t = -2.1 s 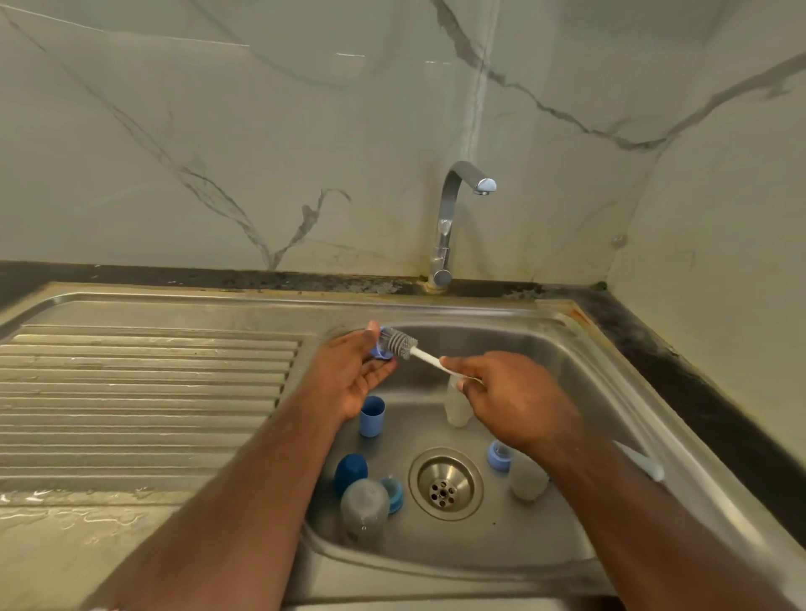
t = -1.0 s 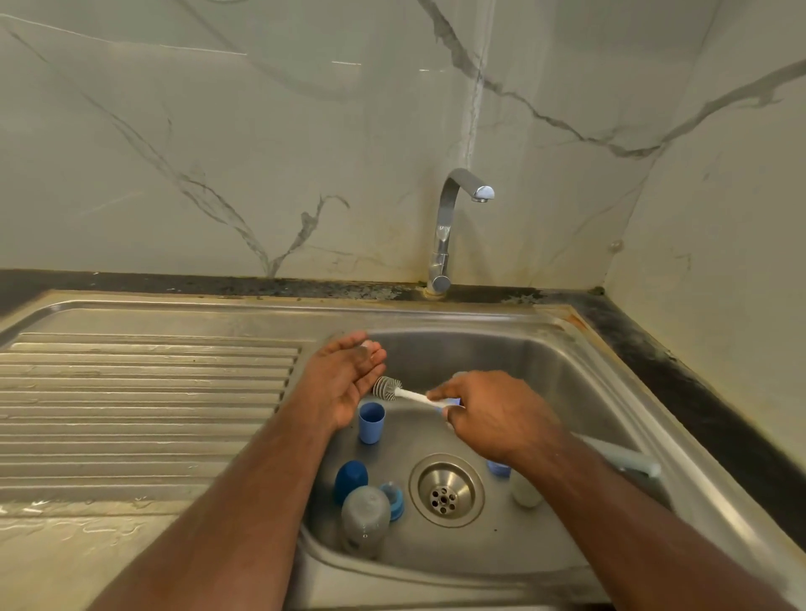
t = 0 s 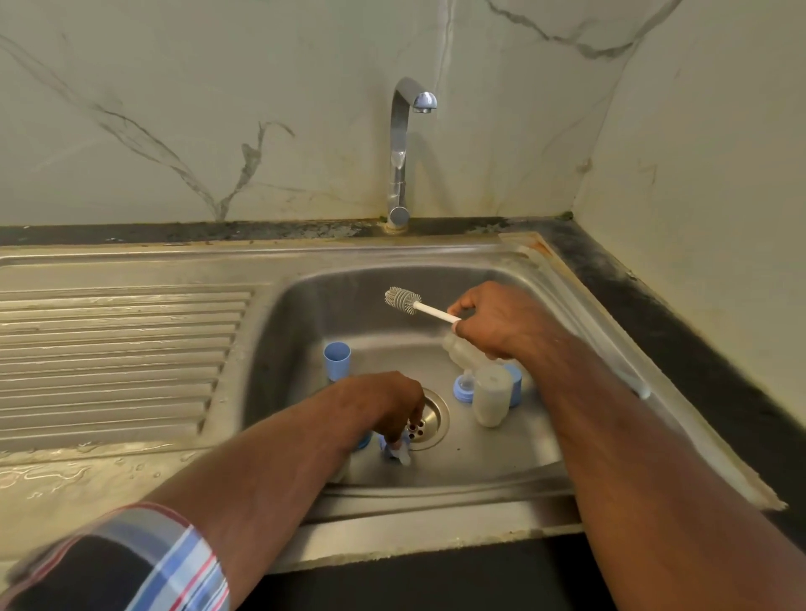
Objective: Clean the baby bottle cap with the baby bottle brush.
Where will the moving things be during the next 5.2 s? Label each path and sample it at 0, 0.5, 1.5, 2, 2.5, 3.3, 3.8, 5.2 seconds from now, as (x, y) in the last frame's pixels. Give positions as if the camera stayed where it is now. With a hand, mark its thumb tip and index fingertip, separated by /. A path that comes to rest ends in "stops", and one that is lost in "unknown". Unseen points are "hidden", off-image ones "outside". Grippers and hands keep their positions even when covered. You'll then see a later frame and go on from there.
white bottle brush with grey bristles: (437, 312) (439, 310) (394, 307) (387, 309) (391, 293) (397, 295) (388, 313) (380, 304)
blue bottle cap with clear nipple: (395, 447) (412, 384) (334, 283) (325, 286) (329, 287) (330, 283) (328, 285) (327, 278)
left hand: (396, 443)/(415, 415) (407, 388)/(419, 369) (331, 278)/(340, 279) (320, 270)/(335, 280) (325, 271)/(342, 281) (325, 268)/(333, 270) (319, 273)/(325, 264) (323, 268)/(331, 269)
right hand: (461, 322)/(444, 314) (461, 320)/(446, 313) (416, 317)/(402, 301) (412, 315)/(396, 298) (414, 300)/(399, 279) (419, 301)/(405, 285) (406, 315)/(391, 303) (401, 317)/(386, 298)

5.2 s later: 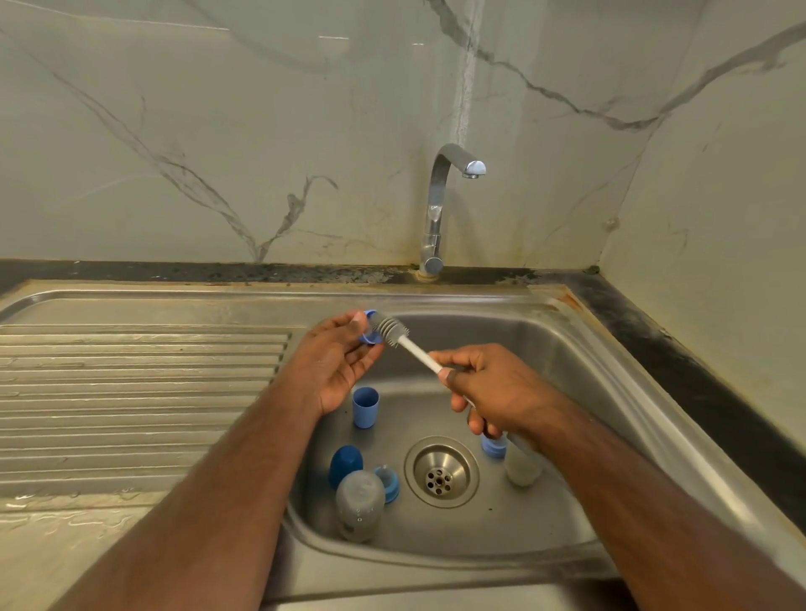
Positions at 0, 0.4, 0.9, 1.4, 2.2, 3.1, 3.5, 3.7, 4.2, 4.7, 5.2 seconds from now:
white bottle brush with grey bristles: (422, 355) (411, 358) (425, 348) (425, 337) (429, 350) (421, 345) (423, 335) (420, 330) (432, 333) (423, 332) (423, 334)
blue bottle cap with clear nipple: (370, 328) (368, 314) (371, 319) (372, 319) (371, 318) (366, 318) (379, 324) (377, 322) (391, 326) (381, 321) (387, 330)
left hand: (364, 316)/(369, 317) (354, 318)/(365, 307) (359, 316)/(371, 311) (361, 316)/(370, 311) (367, 324)/(370, 306) (368, 327)/(365, 309) (379, 333)/(378, 311) (378, 331)/(375, 310) (387, 337)/(391, 311) (374, 332)/(378, 316) (383, 335)/(389, 318)
right hand: (443, 370)/(427, 349) (435, 373)/(415, 351) (445, 362)/(427, 339) (451, 352)/(431, 321) (448, 358)/(430, 338) (447, 356)/(426, 337) (440, 349)/(426, 327) (441, 350)/(427, 326) (447, 346)/(435, 325) (440, 351)/(427, 326) (441, 350)/(430, 326)

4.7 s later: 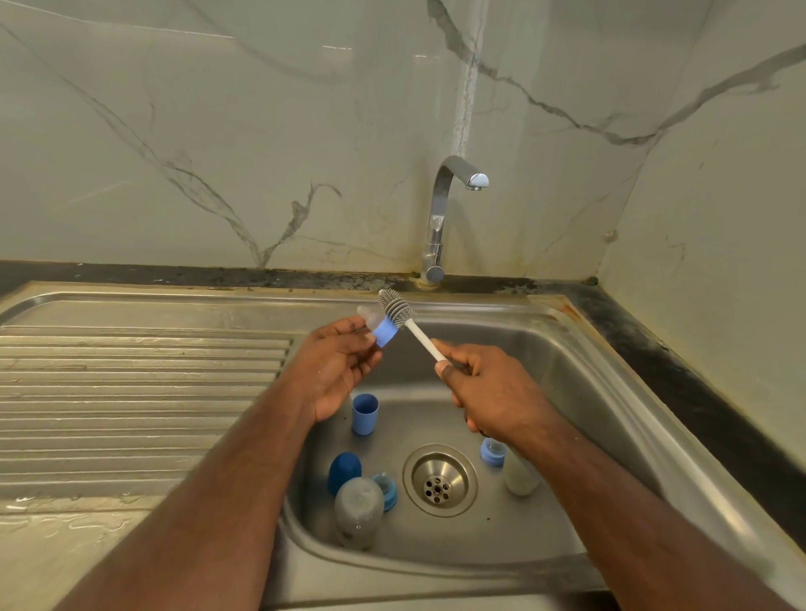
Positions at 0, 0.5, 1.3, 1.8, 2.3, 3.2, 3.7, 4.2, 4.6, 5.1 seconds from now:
blue bottle cap with clear nipple: (383, 329) (389, 337) (392, 340) (389, 331) (388, 336) (379, 334) (370, 330) stops
left hand: (376, 339)/(380, 323) (385, 343)/(391, 326) (386, 345)/(394, 325) (384, 340)/(389, 318) (381, 339)/(381, 318) (376, 328)/(373, 316) (380, 335)/(374, 315) (381, 339)/(374, 315) (371, 326)/(367, 316) (364, 317)/(368, 317)
right hand: (441, 360)/(428, 334) (443, 358)/(431, 334) (444, 357)/(434, 333) (448, 355)/(437, 331) (436, 357)/(427, 331) (439, 358)/(427, 332) (435, 359)/(426, 332) (449, 351)/(443, 324) (440, 359)/(432, 331) (435, 361)/(428, 330)

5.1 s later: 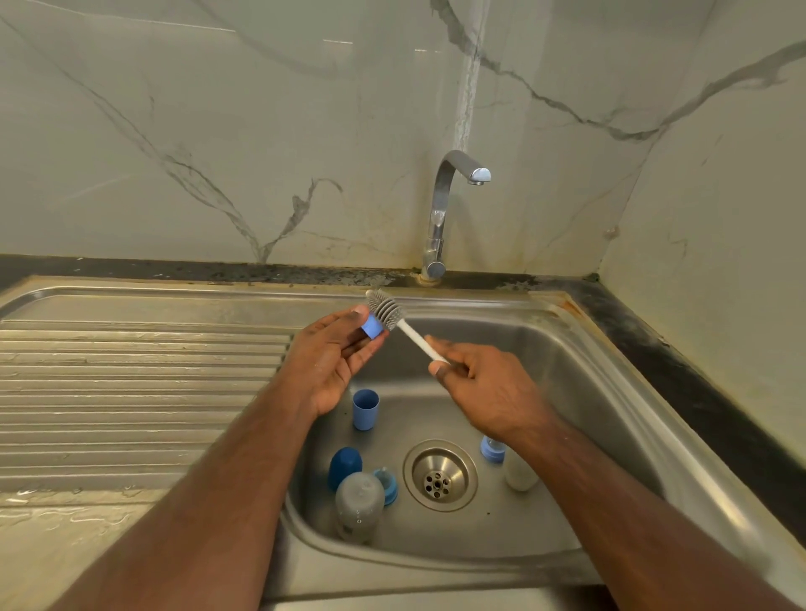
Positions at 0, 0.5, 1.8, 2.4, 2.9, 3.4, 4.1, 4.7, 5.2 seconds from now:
white bottle brush with grey bristles: (419, 340) (421, 342) (441, 345) (435, 341) (429, 331) (429, 333) (417, 351) stops
left hand: (365, 312)/(369, 312) (379, 328)/(373, 309) (376, 340)/(367, 316) (362, 320)/(363, 308) (365, 306)/(373, 321) (360, 307)/(376, 324) (358, 324)/(366, 311) (359, 326)/(367, 313) (356, 317)/(367, 313)
right hand: (436, 357)/(429, 326) (435, 357)/(428, 329) (453, 357)/(443, 335) (449, 356)/(442, 334) (444, 348)/(437, 317) (443, 347)/(438, 318) (433, 365)/(423, 336) stops

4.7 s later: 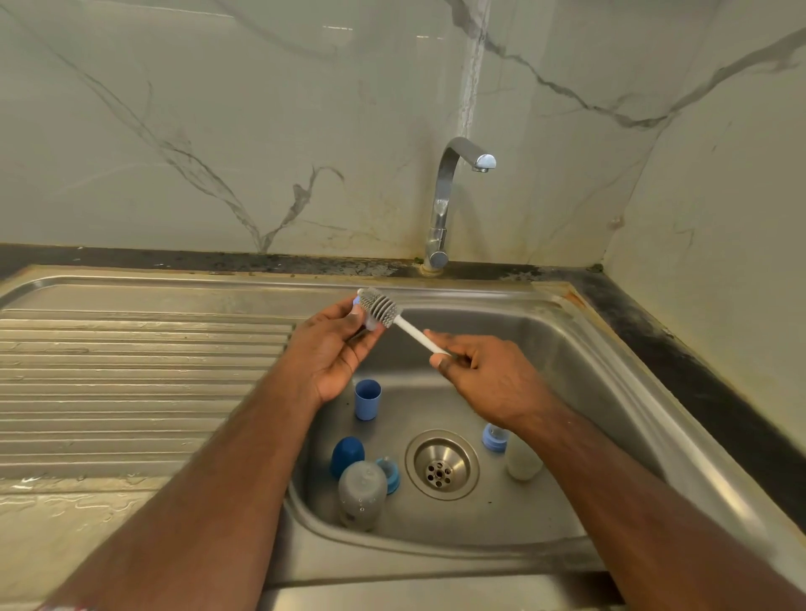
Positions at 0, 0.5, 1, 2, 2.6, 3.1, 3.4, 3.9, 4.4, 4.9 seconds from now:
white bottle brush with grey bristles: (417, 335) (419, 336) (425, 328) (417, 324) (427, 325) (425, 317) (430, 316) (434, 333) (422, 340) (423, 334)
blue bottle cap with clear nipple: (364, 312) (367, 319) (379, 314) (369, 300) (379, 303) (373, 300) (378, 301) (364, 304) (369, 305) (368, 310)
left hand: (361, 316)/(370, 302) (359, 306)/(370, 303) (374, 320)/(378, 298) (365, 302)/(367, 282) (374, 310)/(374, 287) (378, 307)/(381, 292) (382, 310)/(382, 291) (367, 305)/(364, 296) (363, 303)/(369, 306) (364, 305)/(368, 307)
right hand: (436, 351)/(424, 322) (437, 351)/(427, 326) (441, 343)/(430, 324) (436, 340)/(424, 321) (444, 342)/(432, 325) (443, 336)/(432, 318) (447, 337)/(434, 320) (455, 341)/(443, 324) (443, 344)/(432, 330) (445, 341)/(435, 326)

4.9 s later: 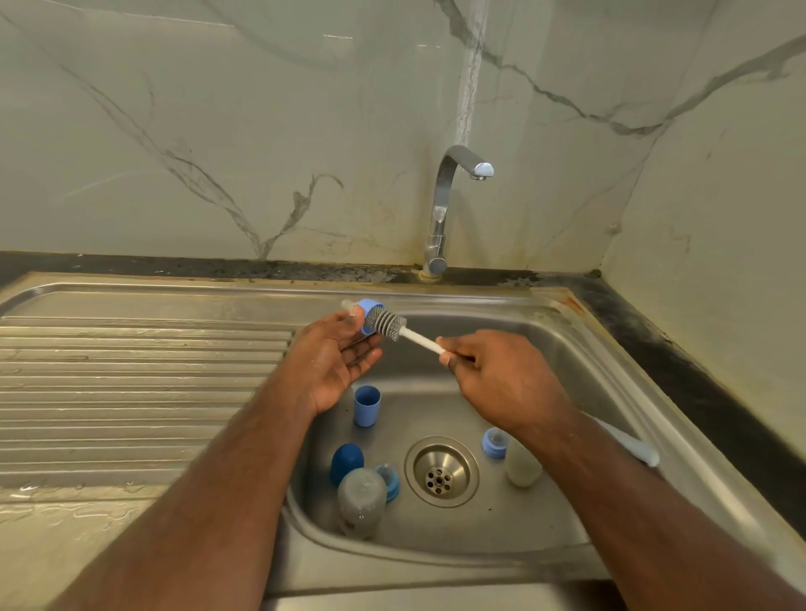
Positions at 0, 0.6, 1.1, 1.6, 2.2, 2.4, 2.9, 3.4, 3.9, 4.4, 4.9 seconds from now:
white bottle brush with grey bristles: (422, 340) (417, 354) (410, 357) (418, 355) (419, 351) (416, 350) (425, 336) (423, 337) (423, 333) (429, 332) (430, 338)
blue bottle cap with clear nipple: (368, 316) (368, 314) (365, 311) (367, 313) (368, 320) (367, 318) (365, 320) (384, 331) (386, 335) (389, 339) (388, 342)
left hand: (363, 311)/(368, 313) (361, 313)/(367, 313) (361, 313)/(370, 316) (360, 310)/(367, 318) (362, 315)/(367, 318) (362, 315)/(365, 318) (366, 321)/(363, 314) (383, 336)/(382, 315) (387, 336)/(382, 314) (392, 339)/(385, 316) (392, 341)/(391, 321)
right hand: (444, 348)/(434, 332) (436, 363)/(425, 359) (431, 369)/(413, 347) (437, 364)/(421, 343) (433, 361)/(420, 340) (436, 361)/(420, 340) (446, 351)/(432, 330) (440, 350)/(430, 327) (442, 351)/(432, 326) stops

